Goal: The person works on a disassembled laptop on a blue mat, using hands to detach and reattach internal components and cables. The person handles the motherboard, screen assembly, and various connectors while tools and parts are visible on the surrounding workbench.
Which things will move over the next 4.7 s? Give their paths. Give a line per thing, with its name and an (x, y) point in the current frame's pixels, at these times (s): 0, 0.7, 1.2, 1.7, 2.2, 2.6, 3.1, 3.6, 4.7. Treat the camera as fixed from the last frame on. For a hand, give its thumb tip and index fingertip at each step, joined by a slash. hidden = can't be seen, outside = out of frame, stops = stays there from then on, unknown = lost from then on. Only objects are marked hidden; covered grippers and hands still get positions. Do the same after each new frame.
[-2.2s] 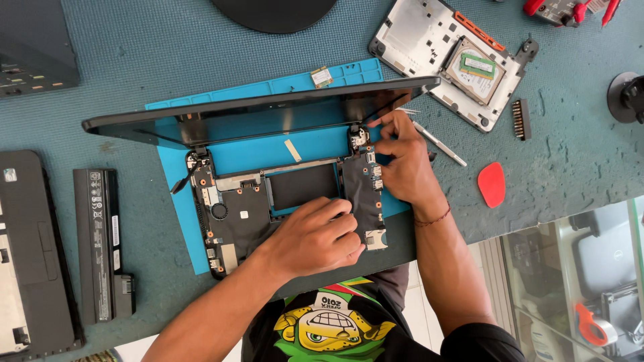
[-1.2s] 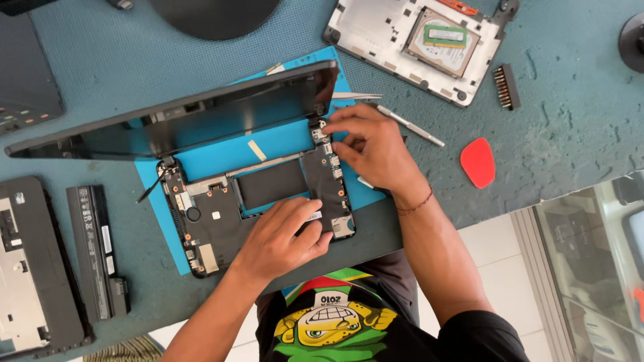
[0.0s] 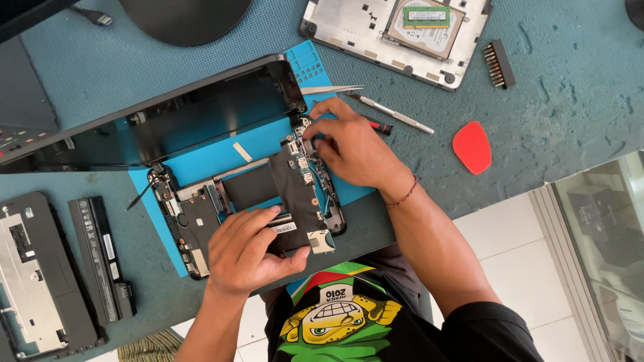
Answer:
black laptop motherboard: (252, 214) (252, 212) (251, 213) (251, 211) (251, 211) (253, 211) (254, 212) (254, 211) (224, 224)
left hand: (311, 247)/(273, 238) (312, 245)/(274, 243) (310, 246)/(272, 246) (311, 246)/(271, 245) (310, 247)/(271, 248) (312, 245)/(272, 247) (312, 246)/(272, 250) (310, 247)/(270, 251) (301, 234)/(272, 235)
right hand: (321, 142)/(309, 140) (312, 144)/(309, 140) (311, 150)/(310, 139) (311, 140)/(318, 132) (308, 143)/(312, 140) stops

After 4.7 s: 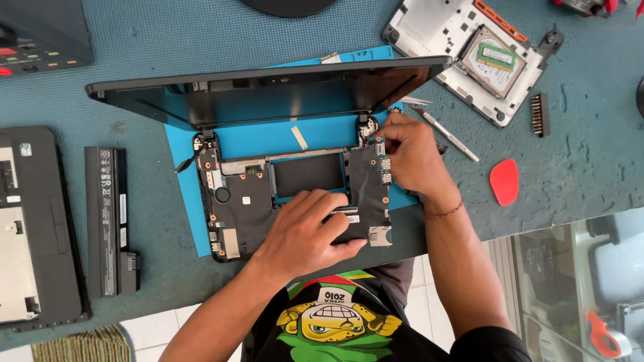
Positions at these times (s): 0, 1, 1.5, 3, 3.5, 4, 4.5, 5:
black laptop motherboard: (287, 210) (324, 204) (317, 205) (298, 222) (303, 222) (312, 225) (299, 226) (293, 234)
left hand: (362, 234)/(338, 230) (372, 248)/(329, 246) (370, 240)/(334, 241) (180, 159)/(154, 114) (159, 142)/(161, 121) (157, 138)/(163, 129) (163, 140)/(164, 129) (191, 178)/(154, 132)
right hand: (365, 151)/(373, 150) (372, 170)/(384, 167) (379, 156)/(383, 159) (372, 173)/(367, 173) (366, 177)/(361, 162) (376, 182)/(373, 174) (367, 188)/(363, 178) (368, 207)/(381, 180)

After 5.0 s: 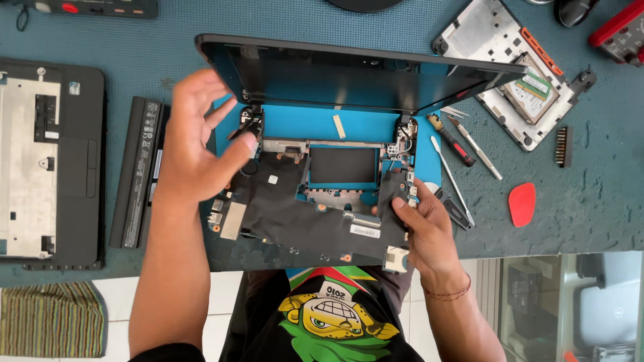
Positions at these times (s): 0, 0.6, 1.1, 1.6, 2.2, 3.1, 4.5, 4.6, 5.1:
black laptop motherboard: (315, 216) (327, 196) (346, 136) (349, 112) (348, 95) (344, 96) (349, 67) stops
open laptop chassis with screen: (347, 86) (347, 86) (347, 86) (347, 86) (347, 86) (347, 86) (339, 158) stops
left hand: (248, 135)/(223, 79) (229, 147)/(248, 137) (250, 175)/(198, 81) (241, 116)/(224, 114) (242, 100)/(227, 98) (239, 99)/(224, 97) (248, 78)/(234, 74) stops
right hand: (399, 200)/(411, 178) (431, 166)/(425, 160) (449, 116)/(435, 124) (467, 116)/(465, 105) (442, 123)/(454, 118) (409, 145)/(410, 144) (401, 148)/(401, 148) (405, 141)/(405, 143) (401, 142)/(405, 140)

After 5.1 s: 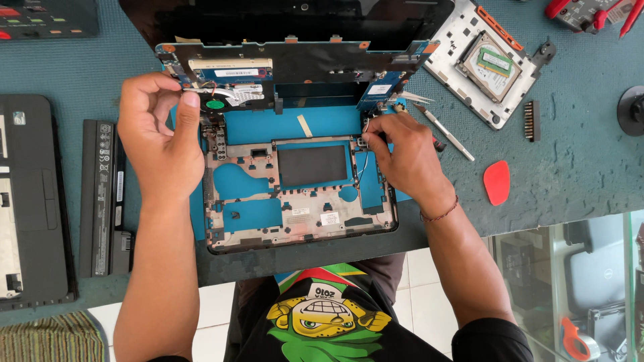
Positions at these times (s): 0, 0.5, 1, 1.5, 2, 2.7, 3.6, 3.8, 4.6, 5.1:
thin white antenna cable: (366, 154) (365, 164) (368, 158) (366, 147) (369, 124) (362, 125) (354, 122) (354, 122) (363, 124) (360, 123)
right hand: (366, 135)/(370, 133) (366, 181)/(364, 176) (378, 163)/(376, 154) (366, 131)/(368, 132) (380, 108)/(378, 116) (361, 143)/(364, 139) (358, 134)/(355, 129) (355, 137)/(354, 134) (360, 140)/(368, 136) (363, 135)/(360, 132)

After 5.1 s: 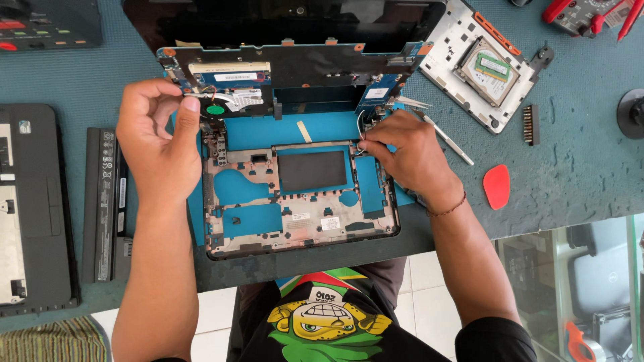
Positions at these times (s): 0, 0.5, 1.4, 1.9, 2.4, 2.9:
right hand: (362, 141)/(360, 138) (358, 138)/(356, 136) (359, 139)/(352, 138) (374, 151)/(368, 139) (375, 161)/(377, 155) (398, 161)/(400, 154)

